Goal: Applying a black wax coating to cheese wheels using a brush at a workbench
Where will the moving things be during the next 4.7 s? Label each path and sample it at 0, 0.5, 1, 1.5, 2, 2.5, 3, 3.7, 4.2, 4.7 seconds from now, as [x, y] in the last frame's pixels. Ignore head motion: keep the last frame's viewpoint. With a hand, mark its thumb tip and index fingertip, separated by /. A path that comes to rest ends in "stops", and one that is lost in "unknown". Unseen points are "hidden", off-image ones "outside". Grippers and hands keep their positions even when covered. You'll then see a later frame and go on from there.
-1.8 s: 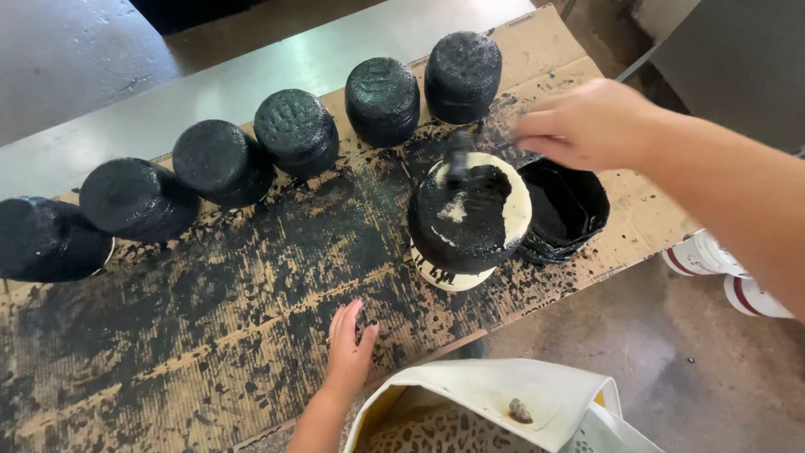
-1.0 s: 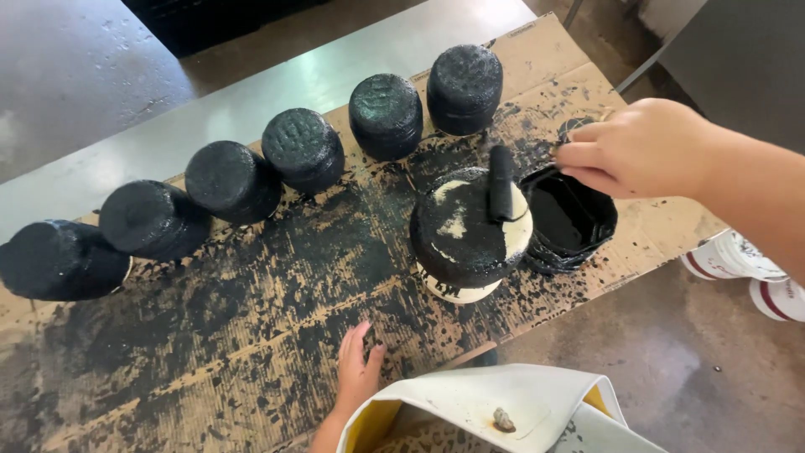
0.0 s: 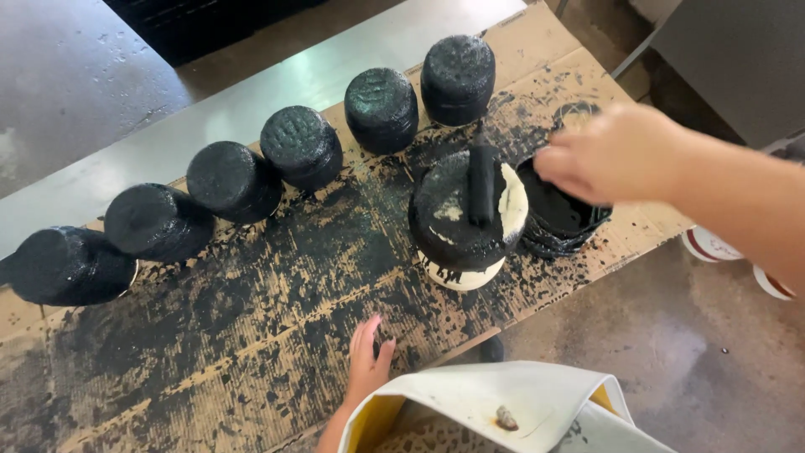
small black paint roller: [481, 185] [481, 226] [464, 266] [441, 226] [499, 196] [546, 196] [554, 227] [564, 220] [549, 235] [535, 271]
left hand: [389, 339]/[380, 318] [388, 340]/[380, 318] [384, 349]/[376, 324] [389, 345]/[382, 322] [384, 346]/[377, 324] [390, 339]/[382, 317] [394, 339]/[389, 318] [390, 350]/[380, 322] [379, 363]/[370, 335] [379, 368]/[371, 339]
right hand: [547, 174]/[565, 175] [568, 208]/[581, 207] [575, 264]/[572, 254] [515, 189]/[534, 185] [565, 195]/[580, 195] [585, 248]/[575, 244] [578, 279]/[575, 263] [558, 236]/[552, 233] [546, 246]/[541, 241] [528, 279]/[528, 273]

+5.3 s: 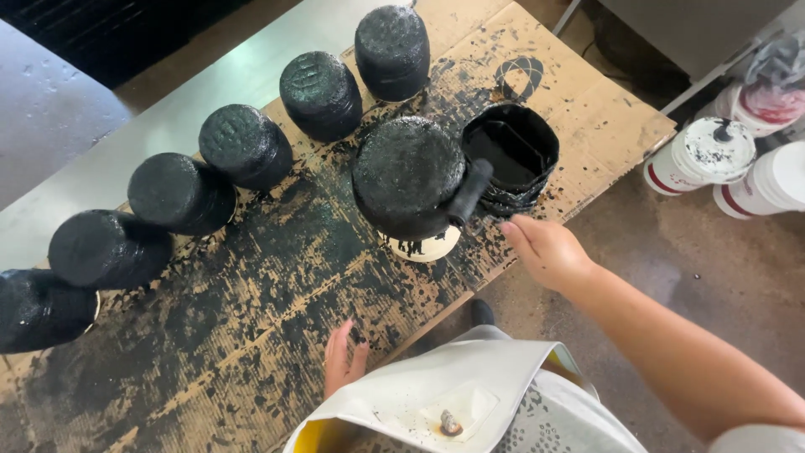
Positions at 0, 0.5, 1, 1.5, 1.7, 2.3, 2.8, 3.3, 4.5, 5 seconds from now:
small black paint roller: [469, 194] [487, 191] [549, 145] [529, 178] [522, 182] [525, 198] [532, 219] [532, 219] [532, 219] hidden
black-coated cheese wheel: [409, 177] [409, 177] [409, 177] [409, 177] [409, 177] [409, 177] [409, 177] [415, 176] [382, 230] [222, 343]
left hand: [363, 344]/[352, 320] [377, 321]/[365, 303] [371, 282]/[372, 268] [378, 274]/[391, 263] [383, 281]/[391, 270] [393, 294]/[399, 282] [357, 246]/[371, 244] [335, 218]/[383, 215] [297, 270]/[346, 249] [127, 389]/[199, 361]
right hand: [506, 228]/[525, 248] [525, 221]/[547, 239] [573, 194]/[572, 206] [541, 215]/[547, 229] [534, 218]/[541, 234] [522, 224]/[519, 240] [559, 206]/[554, 196] [468, 139]/[455, 157] [434, 191]/[420, 209] [293, 286]/[283, 290]

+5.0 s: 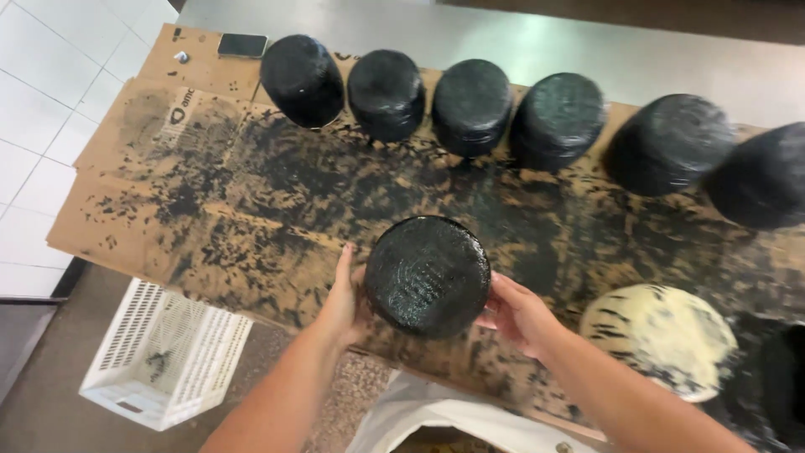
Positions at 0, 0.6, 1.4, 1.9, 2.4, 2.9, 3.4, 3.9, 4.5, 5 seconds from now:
black-coated cheese wheel: [426, 276] [289, 182] [231, 116] [240, 119] stops
left hand: [349, 238]/[384, 257] [241, 162]/[267, 173] [192, 102]/[218, 115] [194, 168]/[187, 169] [300, 357]/[278, 336] outside outside outside outside outside
right hand: [492, 279]/[480, 272] [330, 166]/[336, 172] [266, 122]/[271, 133] [294, 199]/[294, 177] [435, 304]/[421, 273] [466, 320]/[479, 293] outside outside outside outside

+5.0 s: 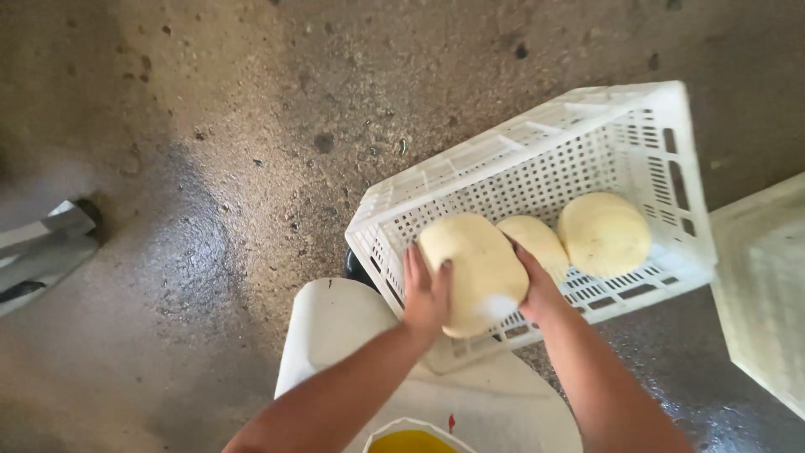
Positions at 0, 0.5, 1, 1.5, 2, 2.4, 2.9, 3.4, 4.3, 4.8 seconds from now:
pale yellow cheese wheel: [472, 273] outside outside outside outside outside outside outside outside outside
left hand: [448, 259]/[412, 241] outside outside outside outside outside outside outside outside outside
right hand: [513, 241]/[501, 232] outside outside outside outside outside outside outside outside outside

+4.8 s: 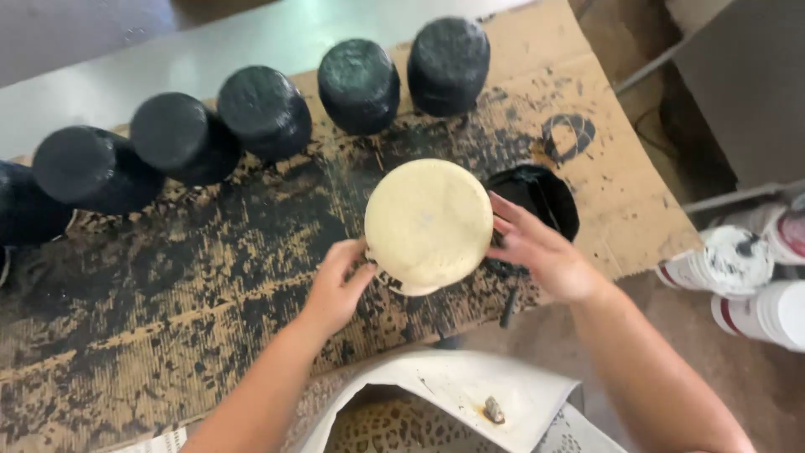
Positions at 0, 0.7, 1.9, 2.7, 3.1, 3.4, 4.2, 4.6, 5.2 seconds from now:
small black paint roller: [509, 302] [518, 262] [537, 228] [513, 237] [504, 225] [499, 214] [555, 215] [550, 214] [477, 208]
left hand: [375, 266]/[370, 247] [407, 291]/[458, 220] [409, 289]/[420, 204] [415, 284]/[422, 204] [415, 285]/[421, 203] [414, 285]/[422, 203] [417, 286]/[422, 204] [417, 286]/[423, 203] [441, 267]/[408, 179]
right hand: [501, 242]/[492, 197] [506, 304]/[519, 311] [575, 276]/[570, 264] [555, 277]/[551, 269] [546, 264]/[539, 258] [538, 253]/[535, 247] [594, 260]/[588, 251] [578, 262]/[570, 269] [526, 261]/[509, 239]

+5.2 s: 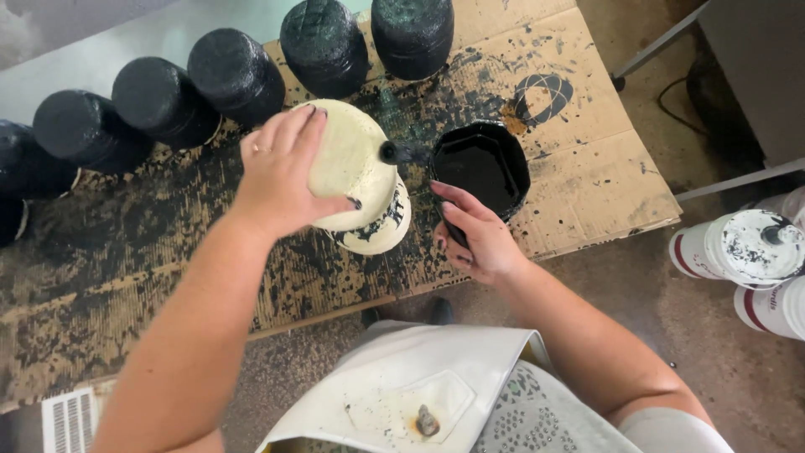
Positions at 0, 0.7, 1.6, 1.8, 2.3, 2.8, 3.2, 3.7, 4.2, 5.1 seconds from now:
small black paint roller: [402, 154] [364, 135] [355, 146] [381, 201] [361, 190] [371, 170] [336, 114] [362, 131] [372, 147] [365, 137]
pale yellow cheese wheel: [335, 165] [319, 181] [302, 185] [300, 182] [300, 179] [306, 182] [309, 184] [311, 176] [307, 171] [311, 167]
left hand: [354, 208]/[324, 119] [322, 239]/[282, 144] [312, 249]/[252, 156] [311, 247]/[252, 156] [320, 229]/[257, 148] [329, 232]/[270, 152] [331, 238]/[273, 157] [330, 227]/[277, 146] [330, 221]/[272, 143] [328, 229]/[299, 144]
right hand: [447, 207]/[435, 186] [407, 187]/[396, 170] [404, 191]/[396, 172] [423, 248]/[413, 234] [408, 242]/[396, 224] [425, 217]/[410, 198] [385, 161]/[372, 145] [405, 183]/[393, 168] [412, 196]/[400, 180] [404, 199]/[393, 175]

